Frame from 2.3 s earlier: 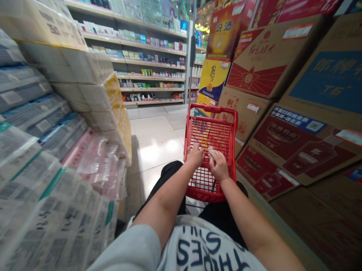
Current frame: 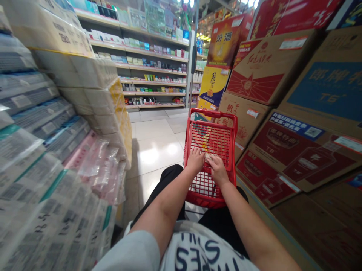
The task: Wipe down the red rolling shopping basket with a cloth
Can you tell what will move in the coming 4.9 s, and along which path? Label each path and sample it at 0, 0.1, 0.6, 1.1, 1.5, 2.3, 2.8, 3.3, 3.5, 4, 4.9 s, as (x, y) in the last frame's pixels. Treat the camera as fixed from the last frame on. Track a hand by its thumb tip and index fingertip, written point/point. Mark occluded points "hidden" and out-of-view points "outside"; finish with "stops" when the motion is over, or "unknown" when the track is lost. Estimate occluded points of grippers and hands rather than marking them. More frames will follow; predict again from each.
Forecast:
small white cloth: (208, 157) (213, 155) (211, 157) (219, 155) (212, 157) (218, 155) (213, 155) (212, 144) (211, 140) (216, 148) (221, 148)
left hand: (204, 156)/(204, 155) (204, 156)/(204, 155) (204, 157)/(204, 155) (204, 157)/(204, 154) (204, 157)/(204, 155) (204, 156)/(204, 155) (204, 156)/(204, 154) (204, 156)/(203, 154) (203, 156)/(203, 154) (203, 158)/(204, 154) (219, 150)/(223, 148)
right hand: (215, 164)/(207, 158) (219, 163)/(213, 154) (215, 164)/(209, 158) (220, 162)/(216, 155) (215, 165)/(209, 159) (218, 163)/(213, 155) (217, 159)/(213, 153) unknown

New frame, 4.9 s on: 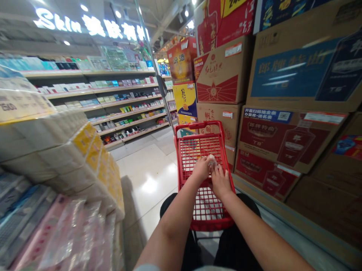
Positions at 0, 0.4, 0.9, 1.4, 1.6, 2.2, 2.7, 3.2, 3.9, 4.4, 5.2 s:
small white cloth: (211, 162) (192, 161) (197, 166) (196, 160) (194, 160) (197, 160) (201, 162) (190, 159) (203, 163) (201, 163) (186, 157)
left hand: (209, 164)/(213, 160) (196, 170)/(196, 165) (196, 171)/(197, 162) (196, 166)/(199, 160) (195, 168)/(198, 162) (195, 168)/(200, 160) (198, 171)/(203, 161) (194, 171)/(198, 160) (195, 171)/(202, 162) (195, 170)/(201, 162) (190, 168)/(194, 161)
right hand: (211, 182)/(210, 167) (210, 183)/(204, 169) (203, 174)/(204, 168) (204, 169)/(204, 167) (204, 173)/(204, 171) stops

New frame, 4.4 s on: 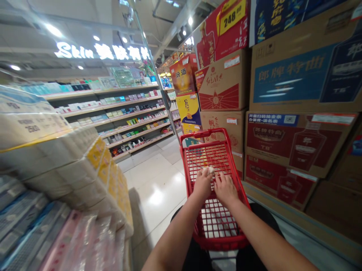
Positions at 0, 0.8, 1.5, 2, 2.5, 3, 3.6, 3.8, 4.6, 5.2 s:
small white cloth: (210, 171) (194, 166) (202, 158) (202, 159) (202, 162) (207, 160) (211, 160) (206, 157) (199, 153) (198, 153)
left hand: (205, 179)/(210, 170) (199, 177)/(203, 169) (200, 165)/(204, 158) (200, 163)/(203, 159) (199, 167)/(201, 160) (209, 167)/(211, 162) (211, 165)/(215, 159) (208, 164)/(212, 157) (197, 159)/(200, 150) (199, 159)/(201, 151)

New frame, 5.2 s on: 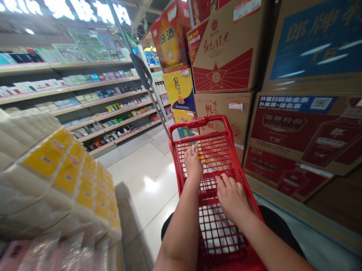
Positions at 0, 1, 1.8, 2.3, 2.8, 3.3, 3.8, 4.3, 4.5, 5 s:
small white cloth: (194, 149) (196, 150) (200, 149) (190, 149) (195, 149) (181, 147) (171, 146) (167, 148) (164, 148) (175, 146)
left hand: (195, 158)/(198, 147) (194, 157)/(198, 148) (196, 158)/(201, 149) (192, 158)/(197, 148) (193, 158)/(196, 148) (183, 154)/(186, 146) (173, 152)/(175, 145) (167, 153)/(169, 146) (167, 154)/(168, 146) (172, 153)/(177, 144)
right hand: (220, 188)/(217, 177) (221, 187)/(217, 176) (220, 186)/(216, 176) (222, 187)/(217, 176) (219, 185)/(215, 175) (208, 174)/(205, 166) (195, 167)/(191, 161) (191, 168)/(187, 162) stops

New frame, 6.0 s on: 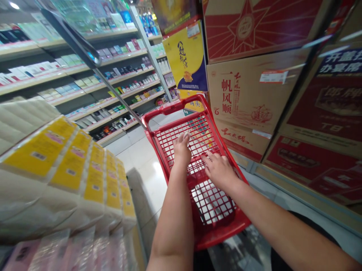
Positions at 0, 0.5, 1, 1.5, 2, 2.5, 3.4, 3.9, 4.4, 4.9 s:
small white cloth: (185, 136) (181, 138) (186, 136) (178, 137) (184, 138) (175, 140) (189, 139) (173, 141) stops
left hand: (182, 145)/(188, 135) (181, 146)/(185, 136) (183, 146)/(189, 135) (180, 146)/(183, 136) (182, 146)/(187, 136) (176, 149)/(179, 138) (179, 148)/(185, 139) (175, 148)/(178, 139) stops

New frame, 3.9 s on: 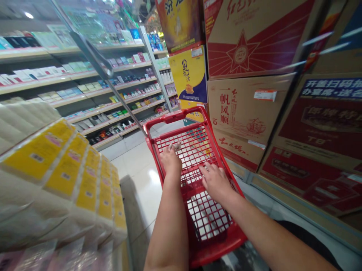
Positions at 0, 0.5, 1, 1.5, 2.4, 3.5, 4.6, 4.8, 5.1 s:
small white cloth: (174, 148) (176, 147) (177, 147) (176, 149) (177, 142) (170, 141) (182, 146) (181, 145) (179, 142)
left hand: (176, 155)/(180, 146) (177, 155)/(180, 146) (176, 157)/(180, 147) (177, 157)/(179, 147) (171, 151)/(177, 140) (171, 150)/(176, 140) (181, 156)/(188, 143) unknown
right hand: (205, 177)/(200, 167) (205, 177)/(199, 166) (206, 177)/(200, 168) (207, 178)/(200, 169) (202, 171)/(196, 162) (197, 166)/(192, 157) (207, 174)/(203, 164) (207, 181)/(203, 170) (207, 182)/(204, 177)

